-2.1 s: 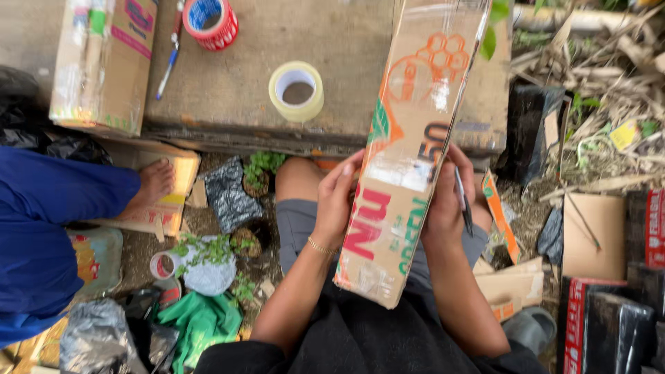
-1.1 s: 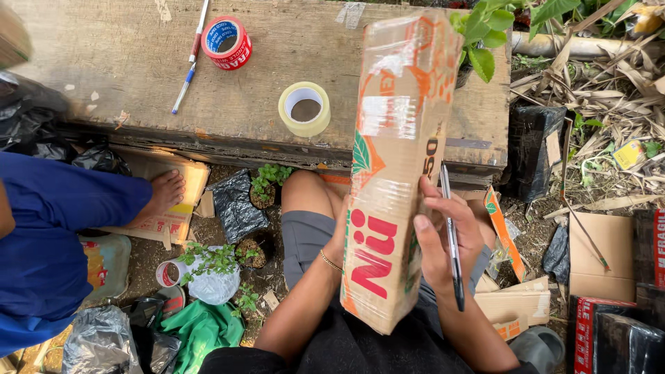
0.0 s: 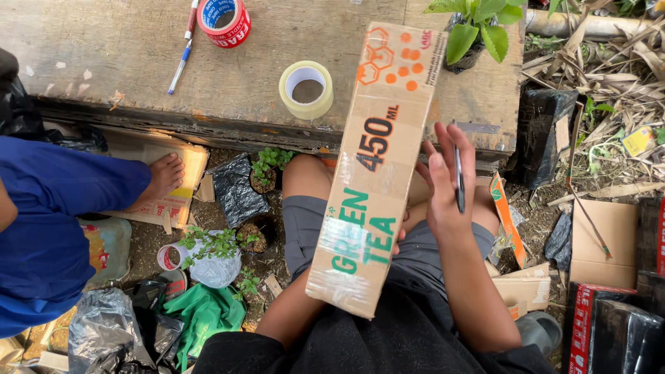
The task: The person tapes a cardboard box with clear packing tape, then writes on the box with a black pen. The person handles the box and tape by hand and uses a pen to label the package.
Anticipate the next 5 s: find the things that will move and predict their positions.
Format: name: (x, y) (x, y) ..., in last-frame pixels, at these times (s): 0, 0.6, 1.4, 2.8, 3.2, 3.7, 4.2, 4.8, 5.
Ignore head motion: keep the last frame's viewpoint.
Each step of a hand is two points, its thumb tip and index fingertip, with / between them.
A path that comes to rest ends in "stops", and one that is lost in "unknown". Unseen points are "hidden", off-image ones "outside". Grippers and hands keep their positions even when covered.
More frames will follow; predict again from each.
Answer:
long green tea cardboard box: (376, 166) (414, 182) (404, 166) (362, 187) (364, 193) (370, 188) (379, 168) (465, 158) (470, 150)
black ballpoint pen: (459, 181) (494, 199) (495, 175) (476, 195) (434, 207) (519, 212) (500, 205) (564, 246) (545, 216)
left hand: (356, 204)/(395, 207) (368, 193)/(404, 196) (352, 218)/(382, 193) (361, 209)/(393, 223) (354, 231)/(388, 249) (368, 227)/(393, 242) (337, 198)/(375, 196) (419, 177)/(424, 133) (444, 148)/(449, 117)
right hand: (439, 161)/(453, 131) (496, 157)/(467, 129) (492, 168)/(493, 126) (448, 180)/(466, 149) (407, 197)/(411, 169) (528, 212)/(486, 193) (500, 193)/(483, 174) (566, 229)/(558, 206) (529, 187)/(532, 178)

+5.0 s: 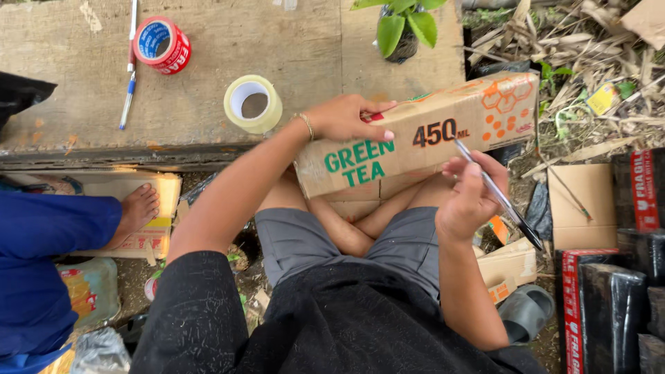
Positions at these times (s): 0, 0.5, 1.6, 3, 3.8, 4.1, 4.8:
long green tea cardboard box: (418, 137) (405, 113) (402, 97) (387, 96) stops
black ballpoint pen: (498, 193) (501, 116) (501, 92) (465, 95) (469, 100) (463, 102) (470, 112)
left hand: (389, 140)/(394, 106) (381, 101)/(389, 81) (346, 140)/(349, 69) (394, 136)/(405, 68) (395, 134)/(405, 65) (408, 132)/(402, 61) (405, 130)/(401, 60)
right hand: (477, 167)/(480, 157) (474, 94)/(469, 91) (468, 77)/(462, 80) (428, 90)/(423, 95) (421, 93)/(422, 95) (422, 97)/(416, 101) (426, 100)/(424, 103)

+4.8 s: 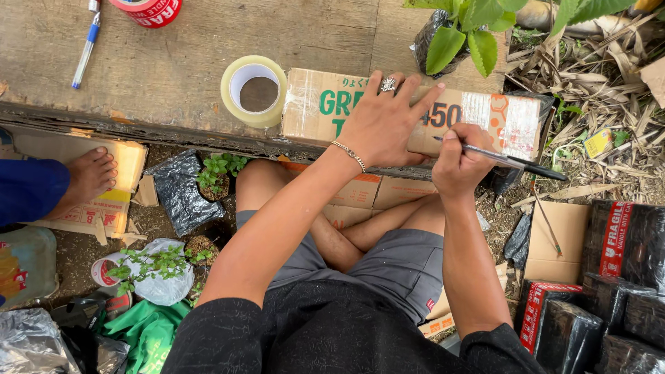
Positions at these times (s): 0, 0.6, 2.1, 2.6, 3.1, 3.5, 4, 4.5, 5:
black ballpoint pen: (500, 158) (497, 154) (516, 165) (500, 155) (501, 149) (497, 149) (504, 151) (495, 212) (465, 210)
left hand: (425, 161)/(440, 83) (426, 161)/(440, 84) (425, 161)/(442, 85) (419, 151)/(446, 99) (423, 153)/(447, 99) (423, 155)/(445, 100) (422, 157)/(446, 99) stops
right hand: (454, 132)/(450, 134) (450, 130)/(446, 130) (467, 133)/(459, 133) (455, 126)/(453, 124) (455, 125)/(452, 125) (452, 125)/(449, 125) (458, 125)/(454, 127) (491, 188)/(492, 172) (449, 188)/(447, 179)

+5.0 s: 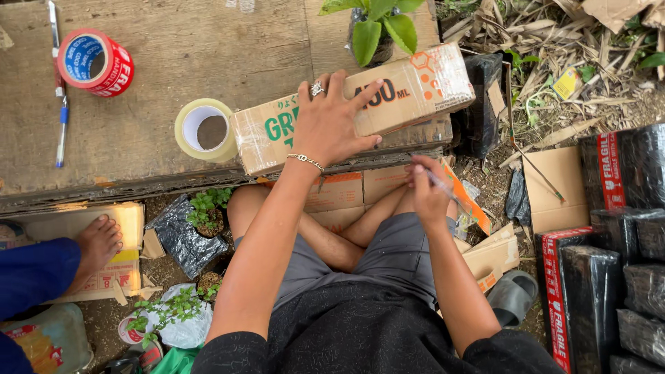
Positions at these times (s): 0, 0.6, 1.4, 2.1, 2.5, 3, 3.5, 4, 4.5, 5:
black ballpoint pen: (441, 185) (520, 114) (504, 66) (471, 103) (485, 63) (481, 52) (500, 52) (497, 56) (498, 63) (453, 102)
right hand: (420, 168)/(416, 159) (484, 96)/(474, 101) (462, 70)/(464, 95) (439, 94)/(445, 91) (447, 73)/(457, 72) (445, 63)/(455, 65) (457, 62)/(467, 66) (457, 69)/(465, 73) (460, 76)/(468, 80) (423, 97)/(416, 89)

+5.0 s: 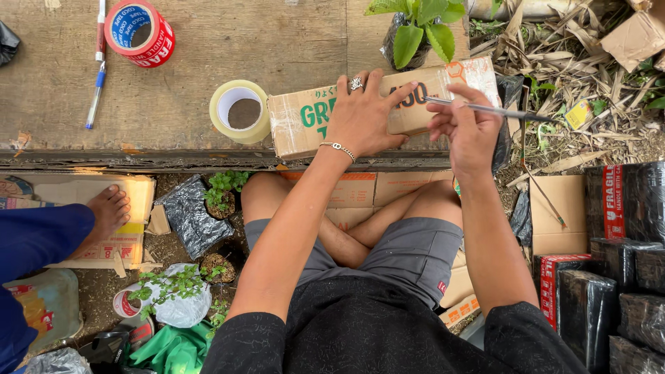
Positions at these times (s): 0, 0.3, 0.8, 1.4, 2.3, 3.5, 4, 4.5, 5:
black ballpoint pen: (488, 109) (478, 115) (470, 103) (467, 105) (469, 106) (483, 106) (471, 110) (472, 111) (484, 107)
right hand: (459, 102)/(453, 94) (431, 107)/(431, 105) (426, 99)/(423, 106) (424, 99)/(421, 105) (427, 100)/(423, 107) (436, 100)/(428, 107) (427, 101)/(424, 105) (430, 102)/(426, 107) (438, 99)/(432, 107)

